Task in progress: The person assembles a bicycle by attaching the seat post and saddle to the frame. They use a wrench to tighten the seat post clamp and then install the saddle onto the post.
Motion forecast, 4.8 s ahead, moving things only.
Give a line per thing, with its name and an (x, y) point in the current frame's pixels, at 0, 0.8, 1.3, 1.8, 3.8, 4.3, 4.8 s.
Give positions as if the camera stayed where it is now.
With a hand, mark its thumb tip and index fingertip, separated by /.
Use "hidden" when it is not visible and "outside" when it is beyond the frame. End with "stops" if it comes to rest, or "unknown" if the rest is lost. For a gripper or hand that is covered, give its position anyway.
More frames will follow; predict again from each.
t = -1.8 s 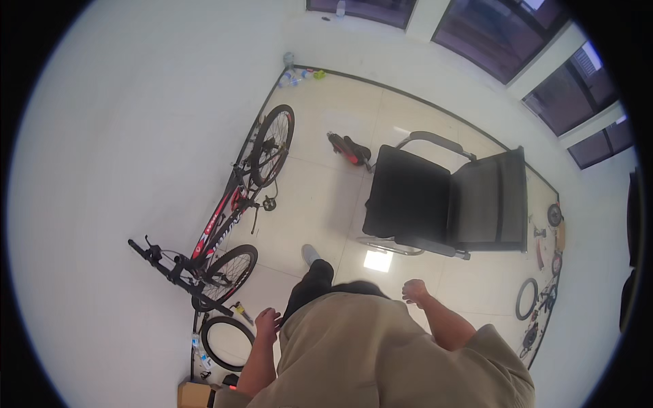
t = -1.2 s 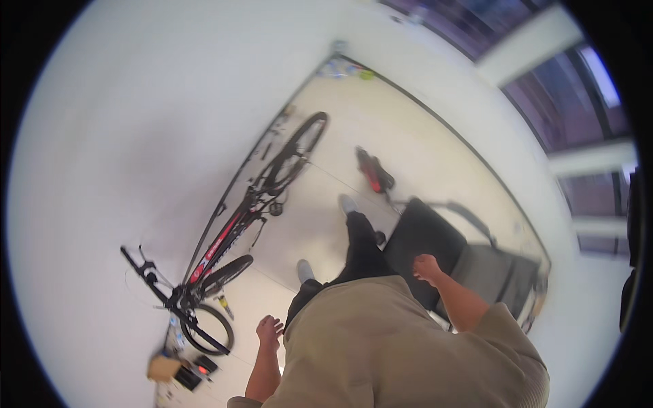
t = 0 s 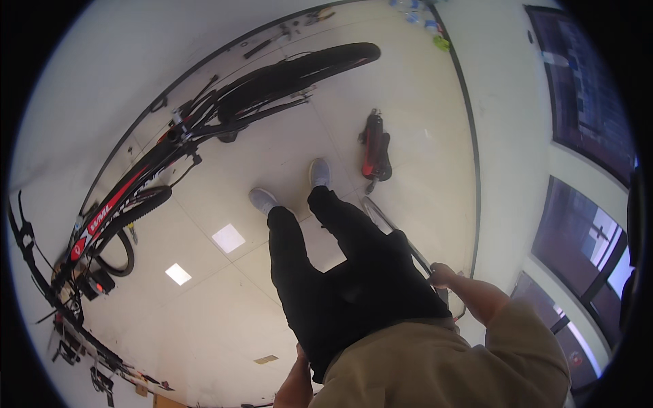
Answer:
grey-handled screwdriver: (370, 188) (370, 188) (370, 188) (370, 188) (357, 135) (265, 241) (271, 245)
black chair with armrests: (420, 261) (391, 264) (402, 284) (402, 275) stops
left hand: (310, 331)/(313, 330) (249, 322)/(254, 324) (247, 319)/(252, 315) (235, 311)/(228, 308) (237, 294)/(221, 289) (259, 238)/(260, 227) (258, 258)/(267, 241)
right hand: (430, 281)/(431, 272) (391, 271)/(397, 270) (393, 268)/(400, 267) (383, 209)/(380, 217) (363, 162)/(358, 144) (276, 258)/(271, 244) (289, 233)/(284, 239)

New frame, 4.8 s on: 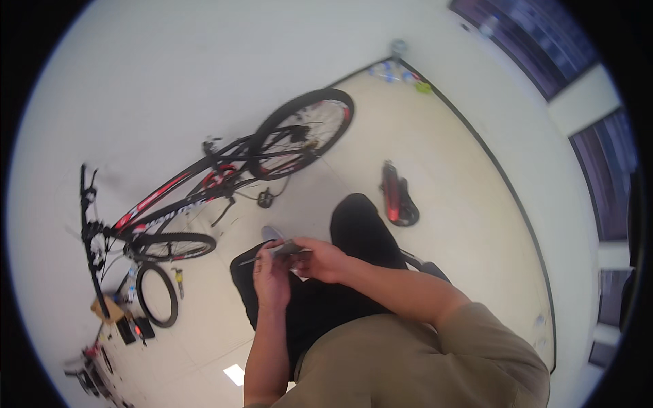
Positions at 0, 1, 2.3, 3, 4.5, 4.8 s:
red and black bicycle fender: (391, 192) (388, 188) (296, 211) (333, 243) (364, 252) (365, 247)
grey-handled screwdriver: (281, 252) (389, 209) (354, 206) (388, 242) (314, 277) (320, 277)
left hand: (263, 252)/(275, 242) (235, 255)/(229, 245) (262, 231)/(249, 222) (284, 253)/(281, 242) (300, 273)/(299, 269) (310, 274)/(308, 268)
right hand: (297, 239)/(294, 248) (386, 210)/(399, 204) (357, 214)/(325, 183) (386, 250)/(367, 219) (313, 280)/(309, 272) (317, 279)/(315, 272)

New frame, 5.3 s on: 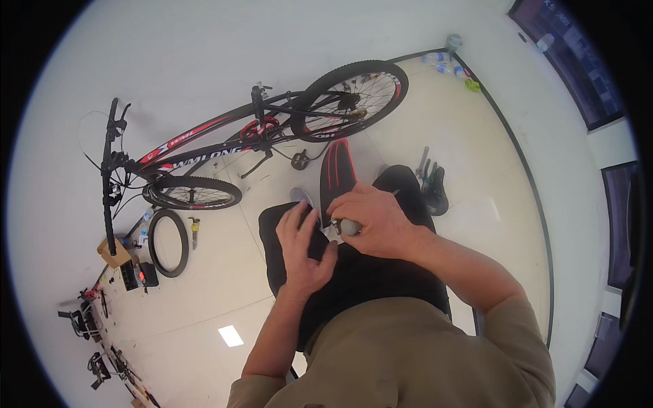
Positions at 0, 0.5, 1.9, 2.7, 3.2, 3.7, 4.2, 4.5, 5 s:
red and black bicycle fender: (337, 178) (299, 214) (333, 194) (342, 201) (344, 194) (345, 182) (289, 185) (270, 187) (251, 207)
grey-handled screwdriver: (348, 226) (335, 208) (397, 221) (397, 221) hidden hidden hidden hidden hidden
adjustable wrench: (422, 161) (422, 161) (420, 164) (407, 185) (395, 177) (421, 145) (343, 196) (337, 198) (324, 208)
left hand: (326, 240)/(318, 215) (299, 216)/(294, 196) (329, 190)/(331, 189) (336, 196)/(335, 192) (344, 194)/(345, 190) (340, 184)/(340, 177) (291, 191)/(290, 179) (293, 202)/(292, 191) (294, 203)/(293, 192)
right hand: (343, 233)/(335, 221) (339, 210)/(337, 191) (412, 187)/(414, 180) (406, 188)/(404, 186) (398, 179)/(401, 179) (417, 144)/(419, 145) (337, 187)/(335, 195) (336, 205)/(336, 211) (335, 213)/(335, 221)

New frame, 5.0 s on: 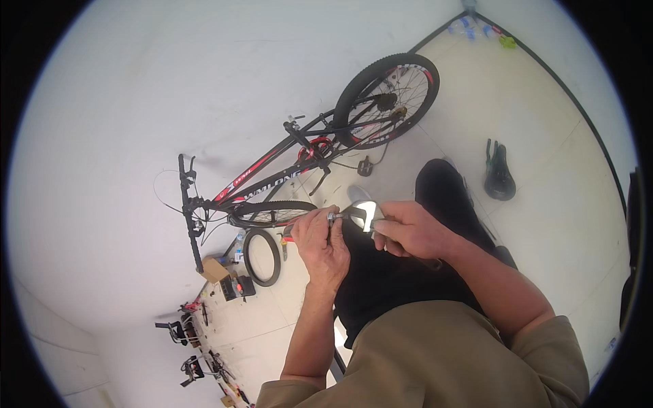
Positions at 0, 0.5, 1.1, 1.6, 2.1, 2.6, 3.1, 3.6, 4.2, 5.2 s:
left hand: (340, 219)/(336, 209) (351, 224)/(349, 209) (354, 228)/(356, 212) (353, 228)/(355, 212) (354, 228)/(354, 211) (355, 226)/(356, 211) (356, 227)/(358, 212) (356, 230)/(358, 213) (358, 228)/(358, 211) (356, 223)/(358, 208)

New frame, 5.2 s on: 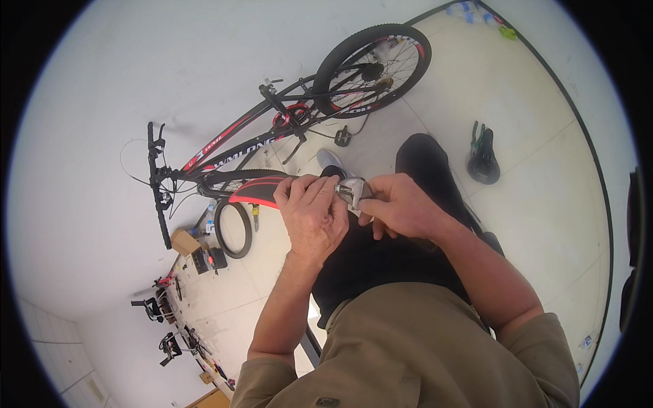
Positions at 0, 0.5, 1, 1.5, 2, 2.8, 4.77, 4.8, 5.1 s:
adjustable wrench: (360, 195) (361, 195) (360, 195) (362, 195) (361, 197) (361, 193) (381, 215) stops

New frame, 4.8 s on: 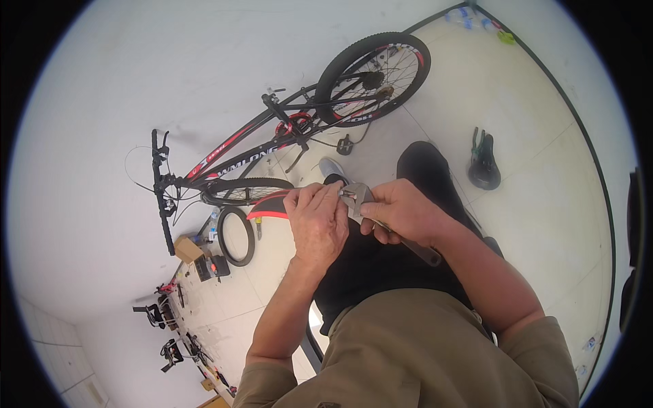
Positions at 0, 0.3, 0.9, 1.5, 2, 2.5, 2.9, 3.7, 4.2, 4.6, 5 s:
red and black bicycle fender: (276, 207) (276, 204) (278, 206) (275, 209) (288, 219) (291, 208) (300, 214) (298, 215) (295, 213) (298, 216) (300, 217)
adjustable wrench: (383, 221) (385, 221) (386, 223) (365, 202) (371, 201) (391, 179) (393, 176) (390, 180) (392, 179) (392, 183) (402, 201)
left hand: (340, 199)/(340, 183) (341, 199)/(340, 182) (341, 199)/(340, 182) (341, 201)/(341, 184) (348, 197)/(347, 187) (359, 198)/(357, 185) (365, 204)/(365, 187) (367, 203)/(366, 184) (364, 203)/(364, 184) (366, 204)/(365, 185) (367, 202)/(362, 189)
right hand: (366, 209)/(366, 220) (367, 209)/(368, 220) (369, 210)/(368, 221) (364, 213)/(372, 219) (370, 211)/(376, 196) (367, 191)/(375, 197) (374, 194)/(377, 196) (376, 196)/(382, 201) (373, 193)/(381, 199) stops

